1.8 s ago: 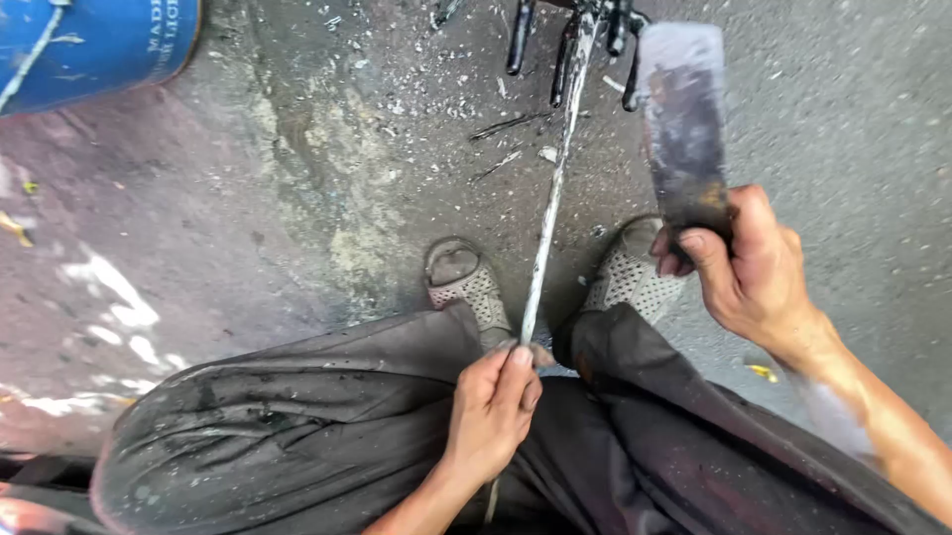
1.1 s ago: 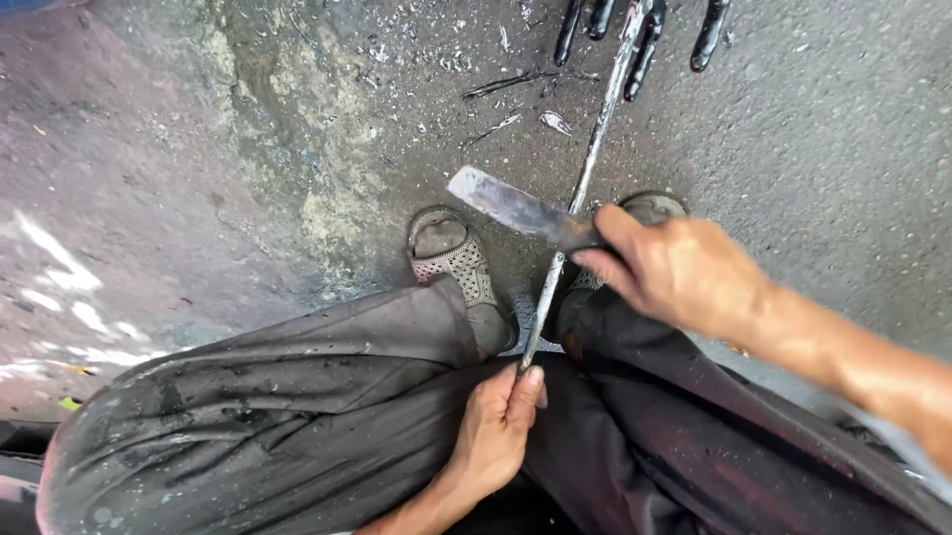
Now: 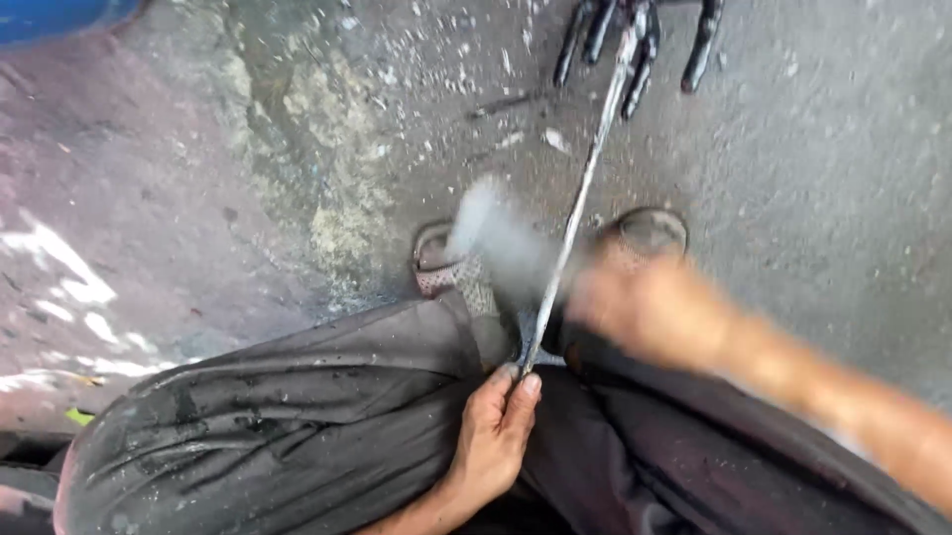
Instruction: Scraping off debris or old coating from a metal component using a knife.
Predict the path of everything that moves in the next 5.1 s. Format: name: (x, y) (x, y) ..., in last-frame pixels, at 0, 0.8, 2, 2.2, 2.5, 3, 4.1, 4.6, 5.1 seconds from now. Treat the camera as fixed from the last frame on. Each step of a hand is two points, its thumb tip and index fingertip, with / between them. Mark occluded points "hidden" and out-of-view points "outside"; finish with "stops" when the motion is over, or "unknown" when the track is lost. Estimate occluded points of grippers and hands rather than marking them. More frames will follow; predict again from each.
rusty flat-bladed knife: (528, 256) (530, 309) (526, 268) (518, 303) (594, 166) (639, 80) (564, 202) (624, 161) (618, 98)
metal mixing rod with black prongs: (586, 178) (571, 176) (584, 176) (575, 175) (572, 193) (573, 205) (577, 193) (581, 200) (581, 200)
left hand: (535, 382)/(531, 404) (526, 384)/(530, 402) (531, 383)/(536, 361) (527, 386)/(534, 362) (527, 388)/(537, 374) (533, 388)/(541, 384) (533, 387)/(540, 382) (501, 320)/(492, 309) (561, 87)/(566, 126)
right hand: (590, 261)/(622, 253) (586, 312)/(588, 285) (588, 316)/(589, 267) (588, 281)/(605, 266) (647, 183)/(672, 185) (659, 151)/(688, 153) (602, 257)/(633, 245) (692, 202)/(695, 137) (656, 151)/(712, 107)

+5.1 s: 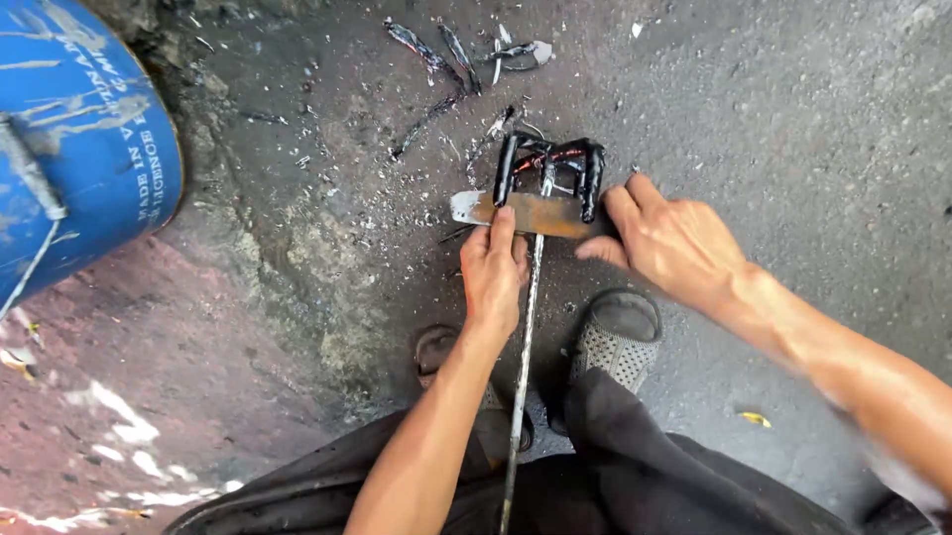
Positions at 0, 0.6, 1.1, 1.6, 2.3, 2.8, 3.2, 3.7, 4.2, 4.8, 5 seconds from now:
rusty flat-bladed knife: (547, 215) (543, 195) (540, 194) (547, 234) (552, 224) (550, 209) (545, 195) (542, 216) (557, 228) (585, 270) (662, 276)
metal mixing rod with black prongs: (533, 294) (533, 294) (533, 294) (533, 294) (533, 294) (533, 296) (537, 290) (532, 302) (526, 309) (530, 321) (504, 322)
left hand: (503, 212)/(514, 240) (518, 192)/(511, 230) (524, 207)/(529, 236) (511, 221)/(498, 234) (525, 170)/(467, 205) (541, 218)/(546, 220) (535, 210)/(551, 252) (549, 222)/(539, 224) (545, 257)/(547, 276) (543, 274)/(552, 300) (511, 284)/(530, 305)
right hand: (582, 255)/(623, 214) (582, 234)/(612, 183) (572, 228)/(612, 197) (577, 261)/(617, 243) (590, 243)/(622, 230) (584, 234)/(597, 199) (589, 224)/(601, 164) (577, 259)/(632, 233) (595, 258)/(636, 243) (619, 310)/(672, 287) (685, 327)/(741, 327)

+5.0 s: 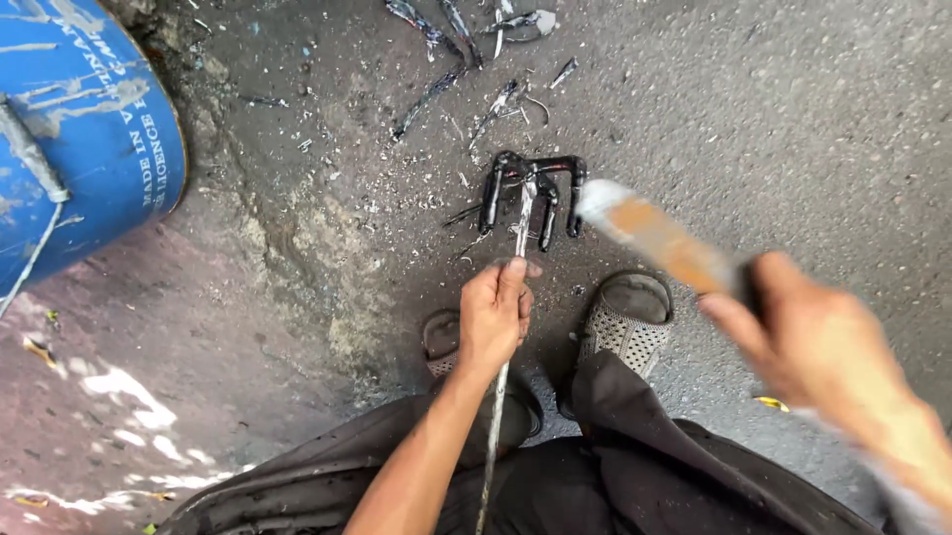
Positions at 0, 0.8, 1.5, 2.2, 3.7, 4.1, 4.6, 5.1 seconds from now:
rusty flat-bladed knife: (677, 250) (536, 231) (532, 212) (537, 236) (540, 226) (499, 198) (529, 206) (560, 231)
left hand: (518, 261)/(538, 281) (506, 215)/(510, 251) (509, 209)/(507, 249) (513, 222)/(511, 257) (521, 239)/(510, 186) (483, 218)/(483, 195) (422, 221)/(400, 192) (530, 180)/(520, 177)
right hand: (701, 303)/(760, 301) (565, 262)/(607, 243) (570, 249)/(605, 231) (573, 262)/(598, 241) (566, 254)/(600, 210) (545, 227)/(590, 176) (575, 235)/(621, 196) (573, 260)/(614, 238)

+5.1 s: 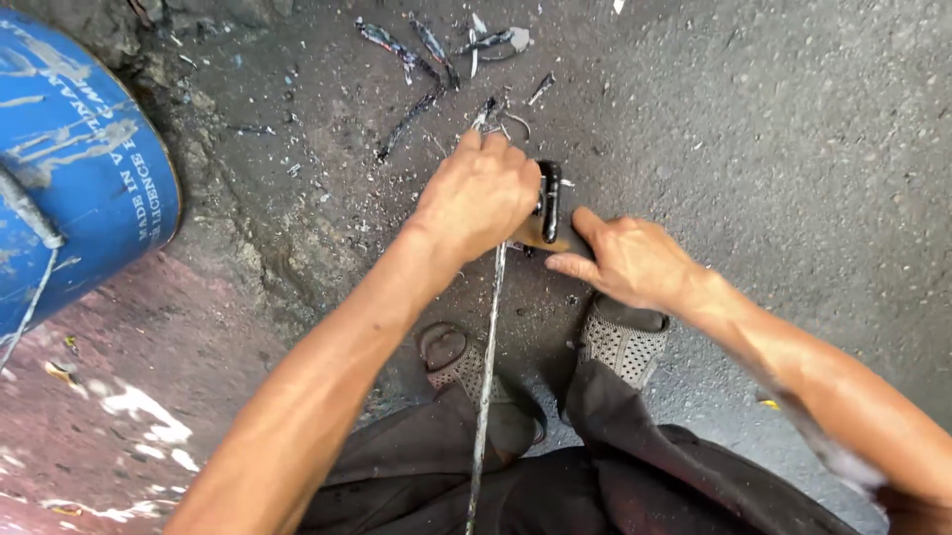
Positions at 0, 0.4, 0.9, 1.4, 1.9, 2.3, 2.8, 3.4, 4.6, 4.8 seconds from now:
rusty flat-bladed knife: (538, 235) (518, 229) (493, 257) (498, 237) (497, 232) (497, 221) (513, 242) (517, 259) (506, 230) (506, 226)
left hand: (504, 187)/(495, 186) (506, 133)/(477, 136) (487, 261)/(489, 261) (469, 247)/(495, 254) (478, 245)/(498, 274) (477, 232)/(500, 265) (510, 292)/(477, 313) (505, 181)/(502, 190) (495, 237)/(505, 249) (494, 234)/(505, 252)
right hand: (552, 262)/(594, 239) (549, 260)/(591, 229) (529, 279)/(551, 249) (537, 261)/(580, 225) (544, 256)/(577, 203) (536, 251)/(583, 198) (550, 271)/(591, 244) (550, 289)/(596, 258) (540, 259)/(555, 232) (537, 257)/(571, 216)

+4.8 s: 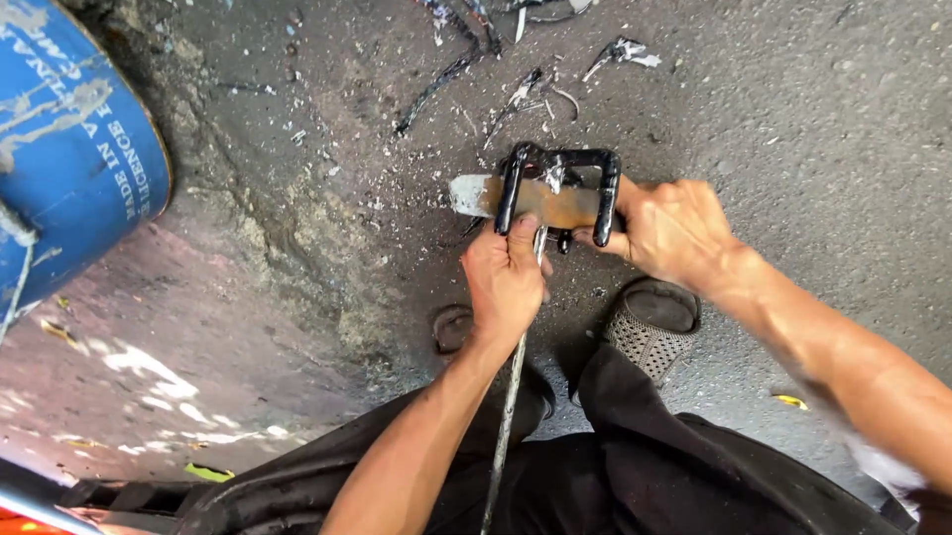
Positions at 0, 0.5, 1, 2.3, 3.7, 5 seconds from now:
rusty flat-bladed knife: (541, 202) (536, 197) (534, 208) (536, 252) (561, 217) (563, 247)
metal mixing rod with black prongs: (531, 290) (526, 285) (517, 286) (523, 301) (525, 318) (532, 318)
left hand: (530, 213)/(540, 232) (518, 207)/(532, 251) (529, 254)/(509, 264) (528, 306)/(536, 314) (527, 322)/(535, 316) (535, 321)/(548, 321)
right hand: (574, 240)/(615, 195) (594, 228)/(640, 164) (571, 246)/(621, 224) (576, 298)/(594, 257) (598, 253)/(644, 226) (592, 295)/(633, 288)

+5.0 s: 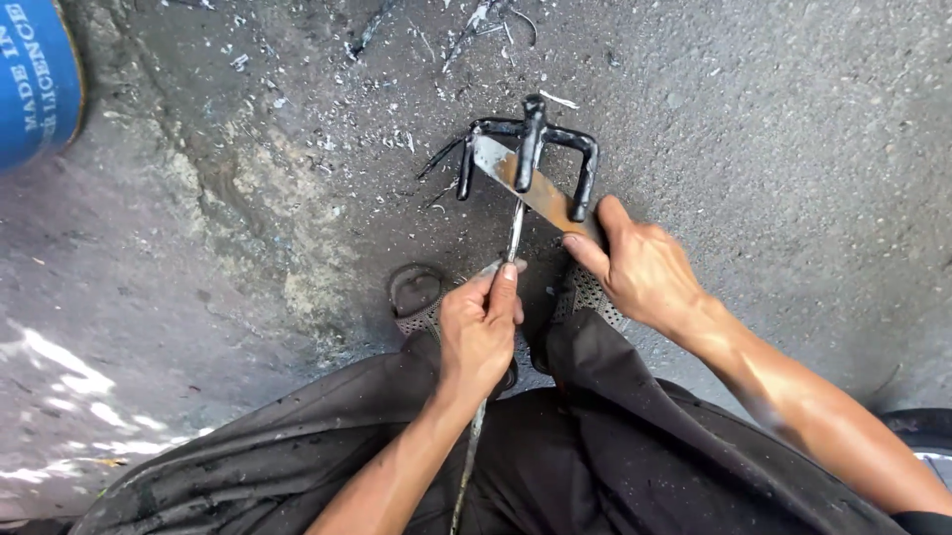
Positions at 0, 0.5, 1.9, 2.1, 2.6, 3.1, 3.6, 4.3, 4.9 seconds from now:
rusty flat-bladed knife: (538, 190) (523, 172) (519, 184) (526, 172) (525, 165) (517, 157) (518, 171) (521, 162) (511, 149)
metal mixing rod with black prongs: (509, 265) (505, 263) (499, 244) stops
left hand: (511, 269)/(524, 270) (505, 266)/(507, 289) (463, 176)/(486, 189) (477, 162)/(496, 189) (470, 143)/(493, 172) (455, 152)/(481, 189) (462, 153)/(489, 186) (463, 147)/(494, 181) (443, 135)/(475, 172)
right hand: (570, 239)/(610, 232) (552, 214)/(603, 198) (552, 227)/(606, 209) (559, 214)/(607, 210) (546, 207)/(601, 185) (544, 210)/(595, 188) (542, 209)/(557, 185) (548, 202)/(571, 185) (533, 184)/(563, 133)

